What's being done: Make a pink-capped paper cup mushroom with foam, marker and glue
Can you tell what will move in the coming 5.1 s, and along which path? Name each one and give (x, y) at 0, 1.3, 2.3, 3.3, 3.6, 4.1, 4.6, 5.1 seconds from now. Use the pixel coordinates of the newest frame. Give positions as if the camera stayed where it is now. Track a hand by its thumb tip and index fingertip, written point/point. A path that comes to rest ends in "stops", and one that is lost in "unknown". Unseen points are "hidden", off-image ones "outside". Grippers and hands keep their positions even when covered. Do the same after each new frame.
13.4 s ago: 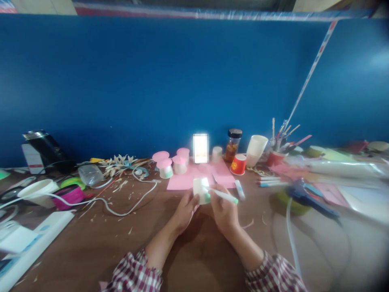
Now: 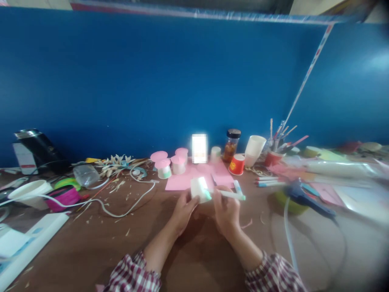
white paper cup with green markings: hidden (190, 187) (188, 188) (191, 194) (191, 192) (191, 195) (192, 191) (192, 190)
white marker with green end: (231, 195) (215, 208) (220, 197) (224, 195) stops
right hand: (217, 189)/(213, 191) (205, 198)/(205, 193) (211, 193)/(208, 187) (213, 191)/(212, 189) (212, 192)/(211, 189) (212, 192)/(211, 191) stops

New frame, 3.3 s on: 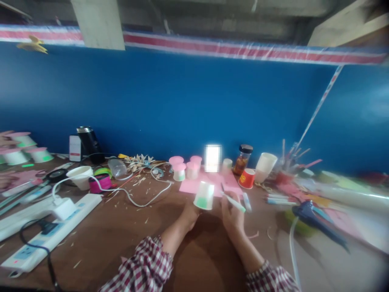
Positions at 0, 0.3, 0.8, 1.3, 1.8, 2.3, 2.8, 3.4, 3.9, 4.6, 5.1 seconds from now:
right hand: (224, 196)/(223, 195) (223, 197)/(222, 194) (224, 197)/(222, 196) (223, 197)/(221, 197) (222, 197)/(221, 197) (222, 196)/(220, 196) (224, 197)/(222, 196) (223, 201)/(222, 205) (220, 204)/(219, 207) stops

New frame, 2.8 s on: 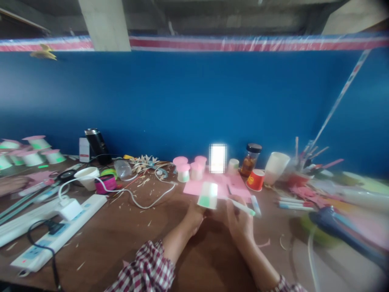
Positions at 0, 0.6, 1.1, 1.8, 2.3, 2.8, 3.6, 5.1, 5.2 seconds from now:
white marker with green end: (242, 207) (239, 209) (237, 211) (240, 211) (239, 212) (235, 213) stops
right hand: (229, 201)/(227, 199) (229, 205)/(227, 209) (226, 208)/(224, 211) (230, 207)/(229, 210) (229, 208)/(227, 212) (225, 210)/(224, 213) stops

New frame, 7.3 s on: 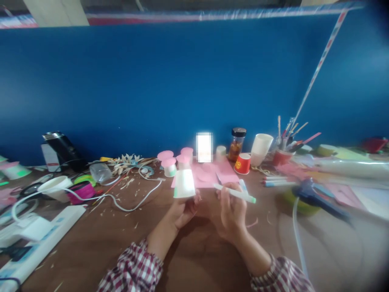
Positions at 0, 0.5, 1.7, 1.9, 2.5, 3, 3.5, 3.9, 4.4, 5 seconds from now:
white paper cup with green markings: (184, 184) (180, 182) (164, 202) (165, 201) (175, 184) (179, 182) (182, 182) (190, 185) (195, 195) (198, 210)
white marker with green end: (235, 193) (225, 195) (211, 192) (211, 190) (212, 188) (218, 182) (243, 182) (264, 196) (253, 205) (240, 224)
left hand: (196, 194)/(194, 189) (189, 193)/(191, 187) (167, 210)/(165, 202) (169, 205)/(166, 197) (184, 184)/(181, 180) (187, 186)/(186, 182) (190, 186)/(187, 182) (188, 192)/(185, 186) (185, 196)/(187, 193) (182, 209)/(183, 206)
right hand: (224, 188)/(221, 190) (216, 191)/(212, 187) (214, 201)/(205, 183) (208, 201)/(199, 188) (209, 202)/(204, 200) (222, 189)/(222, 189) (247, 186)/(246, 187) (268, 206)/(265, 202) (259, 215)/(258, 218) (235, 229)/(235, 235)

